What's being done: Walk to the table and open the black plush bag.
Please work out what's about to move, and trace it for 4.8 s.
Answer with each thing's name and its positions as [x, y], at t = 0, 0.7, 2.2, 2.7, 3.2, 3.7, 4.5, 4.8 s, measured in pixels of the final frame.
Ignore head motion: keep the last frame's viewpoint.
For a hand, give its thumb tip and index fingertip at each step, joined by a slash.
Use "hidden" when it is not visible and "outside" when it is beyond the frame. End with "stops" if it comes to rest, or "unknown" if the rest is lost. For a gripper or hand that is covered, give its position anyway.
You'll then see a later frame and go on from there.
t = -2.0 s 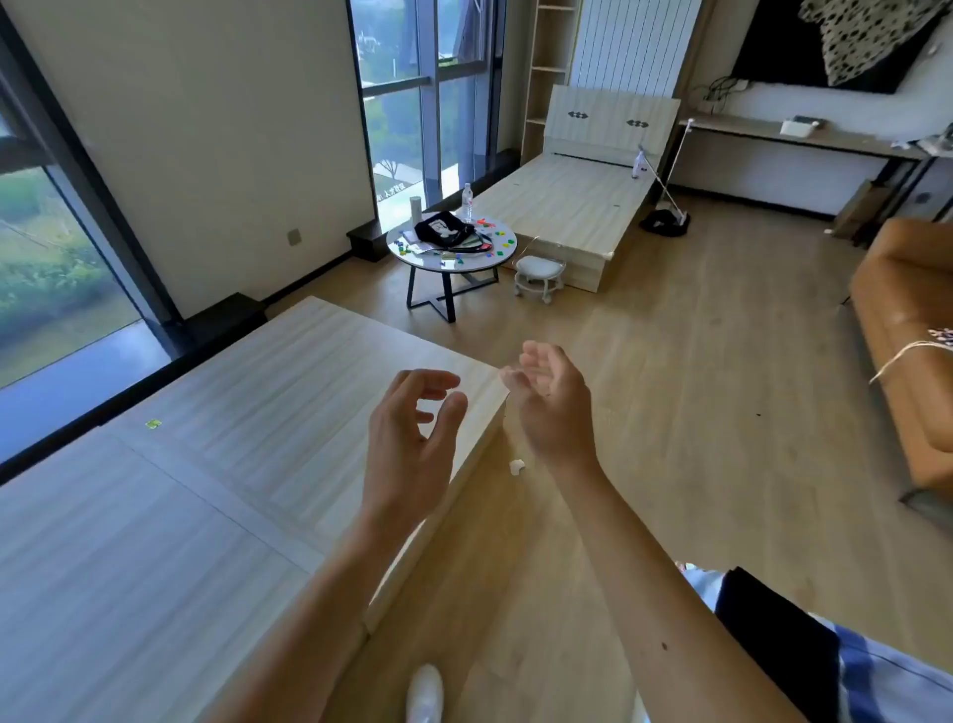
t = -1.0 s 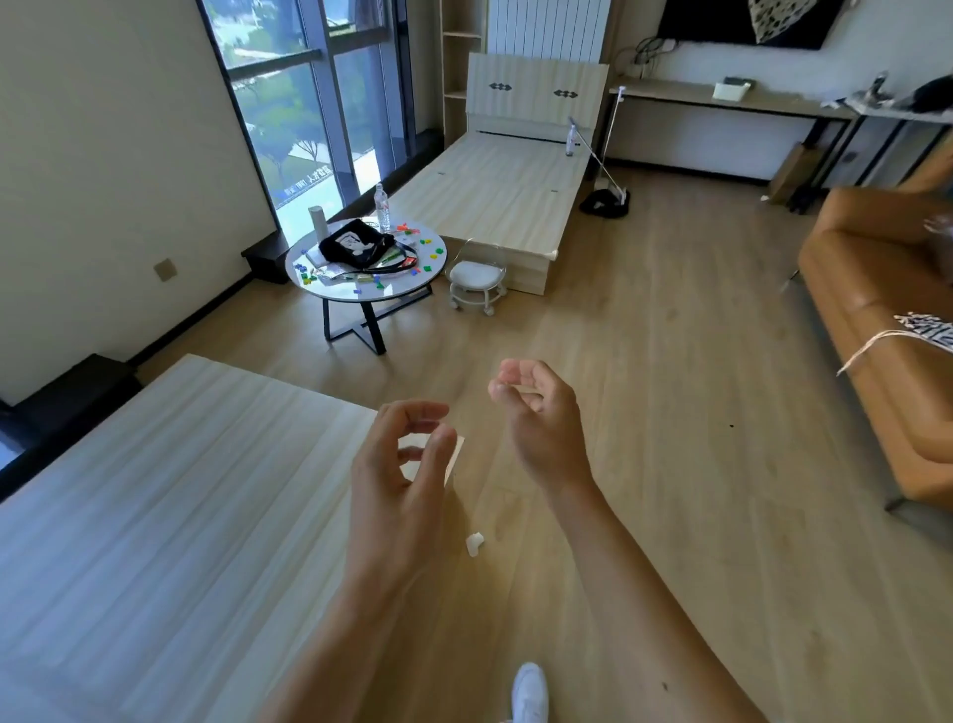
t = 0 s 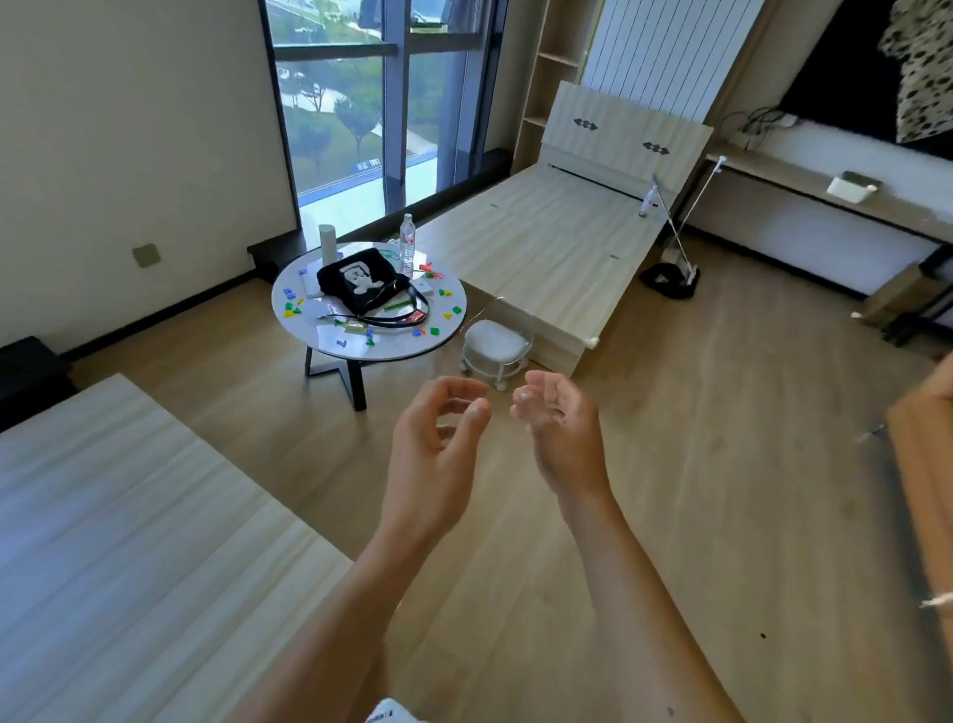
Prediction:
left hand: [481, 401]/[491, 396] [535, 228]/[537, 228] [415, 200]/[417, 199] [405, 261]/[406, 263] [396, 285]/[393, 284] [395, 285]/[391, 283] [372, 296]/[372, 297] [361, 306]/[362, 307]
right hand: [517, 392]/[520, 378] [537, 236]/[531, 239] [414, 211]/[411, 214] [408, 262]/[406, 262] [399, 282]/[396, 277] [398, 289]/[391, 281] [401, 283]/[400, 281] [402, 283]/[400, 282]

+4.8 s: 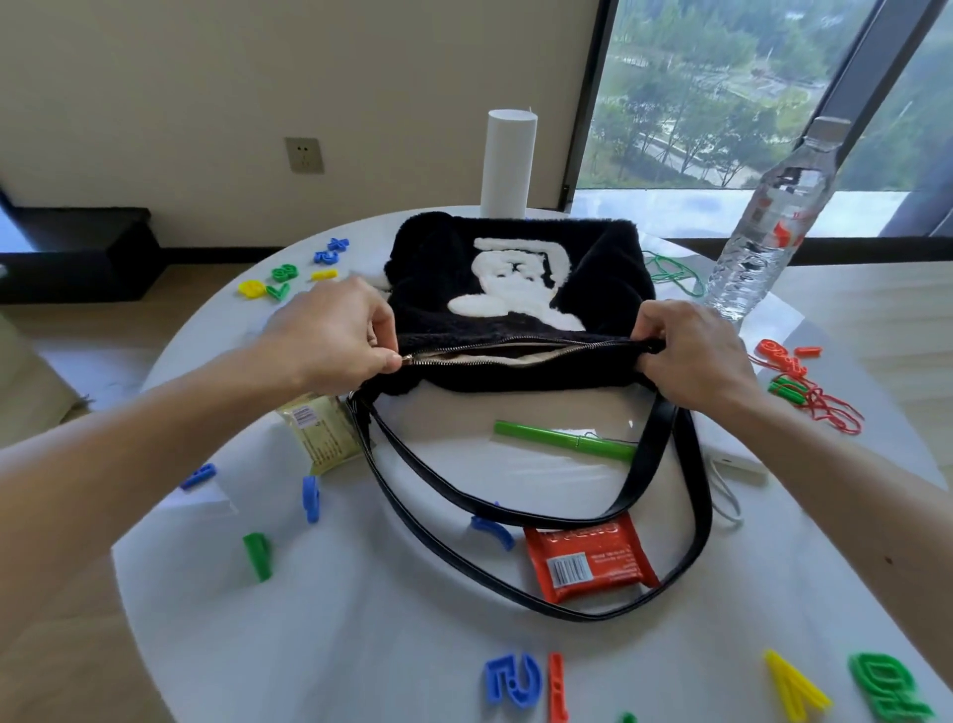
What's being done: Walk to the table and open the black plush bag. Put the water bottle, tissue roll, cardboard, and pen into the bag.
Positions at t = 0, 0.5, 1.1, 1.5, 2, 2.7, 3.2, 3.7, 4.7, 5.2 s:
black plush bag: [517, 298] [514, 299] [505, 303] [505, 300] [501, 301] [505, 305] [474, 308] [480, 275] [454, 302] [458, 300]
clear water bottle: [773, 227] [773, 227] [773, 227] [773, 227] [767, 234] [717, 166] [546, 290] hidden hidden hidden
left hand: [399, 359]/[389, 364] [447, 355]/[437, 348] [475, 357]/[489, 353] [476, 352]/[493, 333] [458, 358]/[490, 353] [460, 330]/[496, 299] [447, 321]/[485, 225] [436, 305]/[483, 196] [437, 360]/[456, 331] [495, 309]/[486, 280]
right hand: [648, 360]/[640, 350] [619, 379]/[612, 346] [602, 331]/[615, 313] [741, 243]/[805, 220] [736, 225]/[812, 214] [682, 199]/[753, 135] [518, 350]/[547, 248] [514, 289]/[491, 225] [520, 326]/[529, 320] [494, 188]/[507, 128]

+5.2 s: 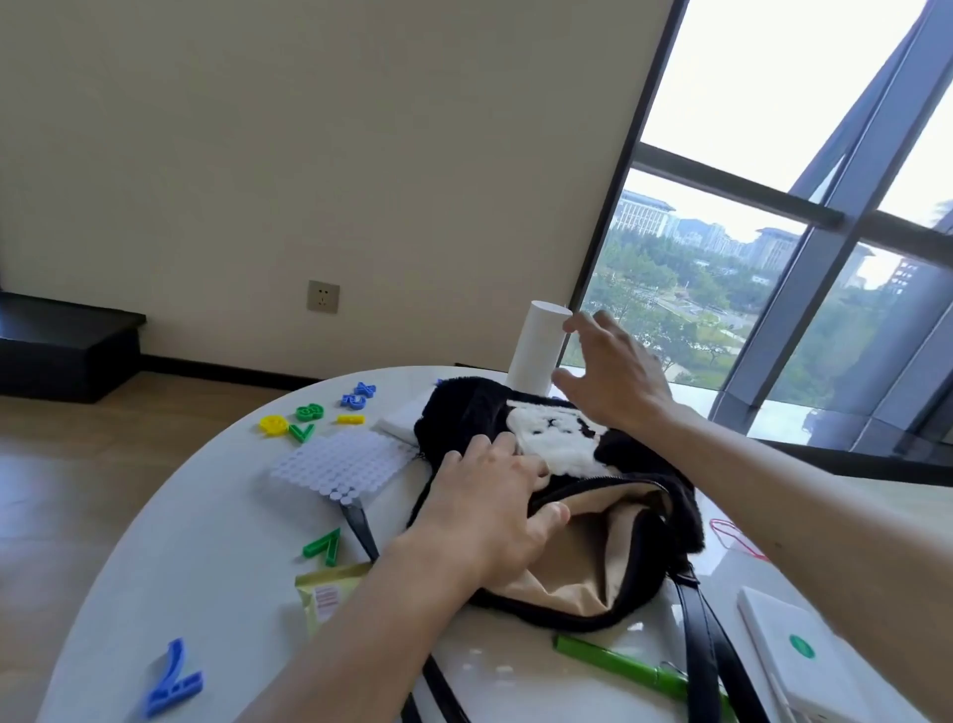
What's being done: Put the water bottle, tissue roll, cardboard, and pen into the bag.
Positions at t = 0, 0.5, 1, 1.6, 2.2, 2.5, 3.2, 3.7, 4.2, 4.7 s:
black plush bag: [563, 492] [521, 423] [526, 428] [733, 487] [733, 487] [733, 487] [733, 487] [733, 487] [617, 515] [609, 526]
white tissue roll: [538, 347] [538, 347] [541, 348] [643, 441] [649, 490] [647, 513] [628, 516] [647, 512] [734, 451] [777, 434]
left hand: [568, 497]/[548, 460] [533, 433]/[517, 410] [545, 432]/[530, 403] [666, 453]/[628, 379] [662, 423]/[653, 449] [711, 439]/[641, 454] [681, 458]/[694, 495] [687, 457]/[645, 439] [540, 551]/[532, 552] [532, 486]/[542, 405]
right hand: [552, 370]/[567, 323] [545, 336]/[552, 280] [541, 339]/[561, 305] [654, 367]/[703, 317] [778, 437]/[683, 418] [735, 476]/[698, 462] [700, 469]/[658, 457] [675, 493]/[627, 475] [715, 475]/[753, 422] [715, 492]/[886, 400]

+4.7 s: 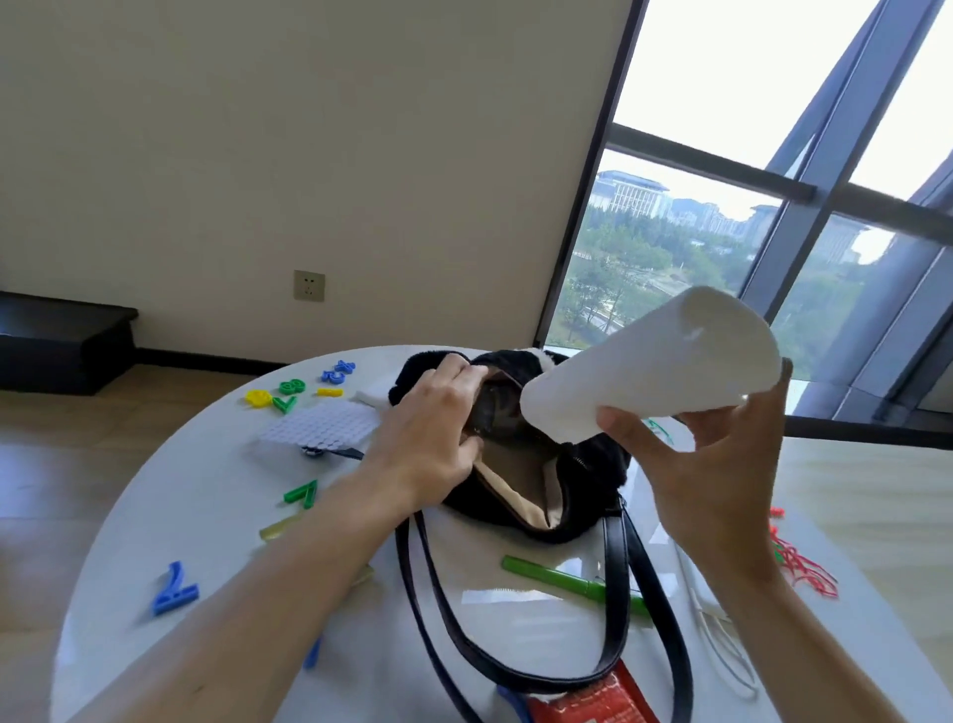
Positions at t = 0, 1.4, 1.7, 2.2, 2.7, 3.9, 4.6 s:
black plush bag: [509, 440] [498, 406] [501, 420] [498, 430] [491, 425] [504, 436] [520, 441]
white dotted cardboard sheet: [322, 425] [322, 425] [322, 425] [322, 425] [333, 413] [624, 451] [545, 453]
left hand: [481, 434]/[489, 365] [455, 419]/[494, 360] [458, 425]/[490, 372] [459, 449]/[477, 437] [348, 459]/[321, 426] [466, 454]/[479, 448] [477, 426]/[468, 395]
right hand: [601, 415]/[725, 333] [513, 395]/[505, 371] [560, 422]/[559, 415] [572, 482]/[585, 472] [425, 468]/[451, 453] [651, 439]/[672, 400] [580, 457]/[584, 448]

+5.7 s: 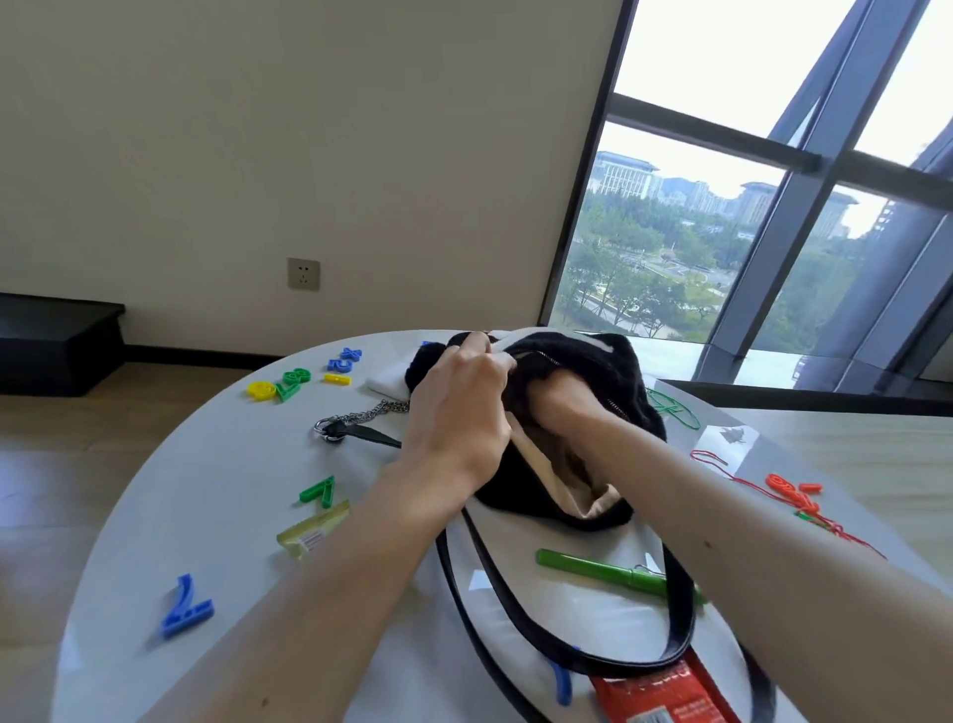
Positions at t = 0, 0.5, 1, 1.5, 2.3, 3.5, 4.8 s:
black plush bag: [543, 414] [541, 423] [518, 395] [518, 395] [518, 395] [522, 431] [551, 427]
plain white rectangular power bank: [389, 382] [389, 382] [378, 387] [385, 405] [395, 397] [594, 390] [525, 444]
left hand: [482, 380]/[515, 361] [479, 400]/[470, 382] [317, 420]/[326, 407] [324, 427]/[328, 409] [294, 421]/[303, 415] [497, 424]/[486, 396] [503, 463]/[514, 408]
right hand: [533, 384]/[519, 391] [504, 313]/[505, 334] [395, 387]/[397, 377] [365, 368]/[380, 375] [389, 363]/[389, 360] [590, 412]/[600, 358] [717, 523]/[793, 548]

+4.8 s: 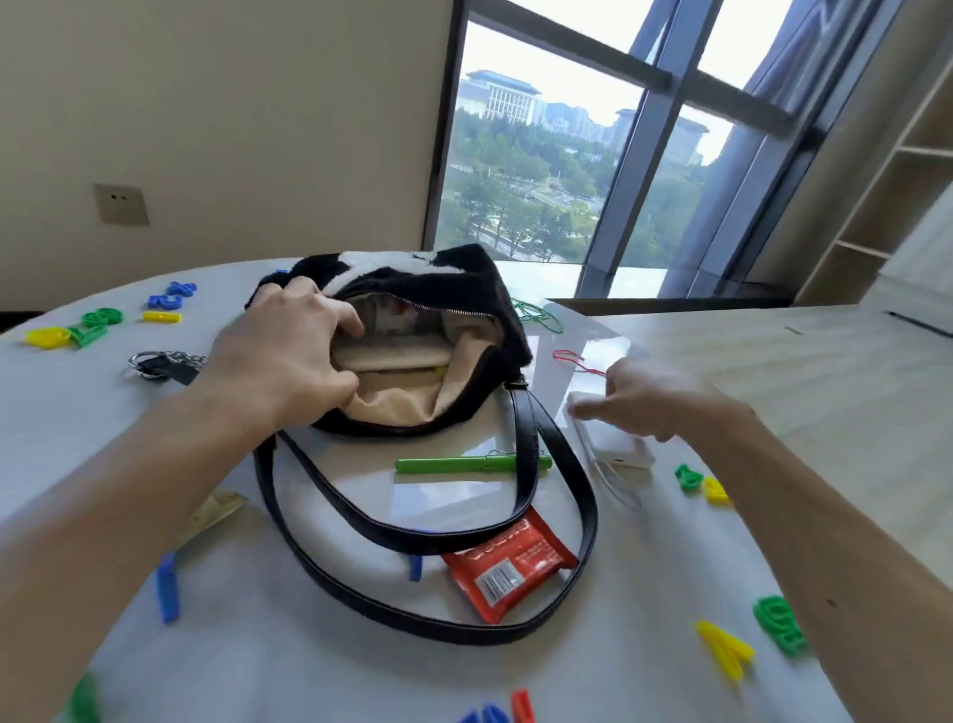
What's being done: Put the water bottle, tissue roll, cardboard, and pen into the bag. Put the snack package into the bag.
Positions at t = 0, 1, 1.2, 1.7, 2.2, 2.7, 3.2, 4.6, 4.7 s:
black plush bag: [402, 335] [381, 332] [384, 333] [382, 332] [394, 332] [386, 337] [398, 325] [389, 343] [389, 343]
white power bank with green logo: [610, 432] [388, 348] [366, 339] [367, 348] [377, 343] stops
green pen: [471, 465] [471, 465] [471, 465] [471, 465] [467, 463] [467, 315] [337, 336] hidden hidden
left hand: [352, 378]/[362, 321] [313, 338]/[326, 306] [311, 333]/[330, 307] [327, 333]/[333, 302] [318, 322]/[319, 313] [329, 333]/[298, 327] [293, 311]/[291, 325] [116, 503]/[218, 464] [119, 537]/[233, 477]
right hand: [564, 406]/[622, 415] [391, 379]/[394, 340] [367, 370]/[368, 330] [395, 361]/[383, 344] [467, 455]/[433, 451] [452, 323]/[461, 318] [333, 343]/[331, 355] [522, 585]/[469, 546] [528, 600]/[462, 544]

